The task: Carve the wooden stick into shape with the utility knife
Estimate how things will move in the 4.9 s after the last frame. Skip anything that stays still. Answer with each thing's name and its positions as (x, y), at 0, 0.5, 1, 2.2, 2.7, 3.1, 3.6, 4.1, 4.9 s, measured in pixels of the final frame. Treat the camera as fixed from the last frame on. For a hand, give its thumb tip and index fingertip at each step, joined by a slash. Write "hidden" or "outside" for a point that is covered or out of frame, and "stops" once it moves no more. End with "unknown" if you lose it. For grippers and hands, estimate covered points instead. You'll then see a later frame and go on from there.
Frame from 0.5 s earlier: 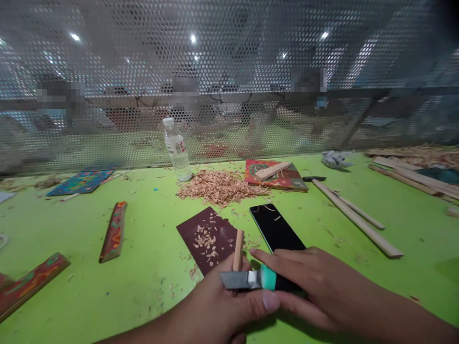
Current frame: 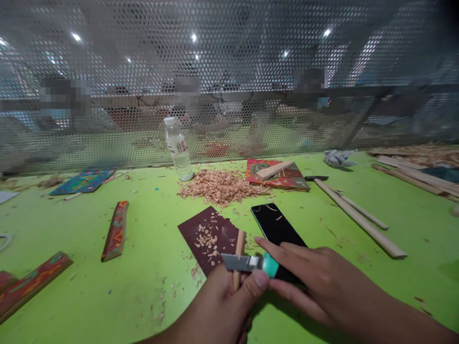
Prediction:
carved wooden stick: (237, 277) (235, 274) (235, 274) (243, 270) (237, 209) (247, 213) (255, 246) (248, 241) (241, 236)
black and teal utility knife: (270, 267) (273, 252) (280, 236) (287, 228) (315, 221) (324, 210) (319, 218) (283, 240) (273, 255)
left hand: (268, 270)/(262, 277) (286, 294)/(260, 279) (278, 282)/(252, 274) (238, 230)/(254, 257) (230, 208)/(230, 199) (234, 216)/(227, 192) (256, 265)/(254, 268) (268, 262)/(253, 263) (263, 255)/(258, 261)
right hand: (271, 280)/(253, 246) (271, 262)/(258, 234) (275, 242)/(271, 237) (278, 232)/(285, 250) (286, 213)/(283, 238) (295, 200)/(294, 223) (290, 206)/(291, 233) (275, 247)/(281, 258) (269, 271)/(258, 244)

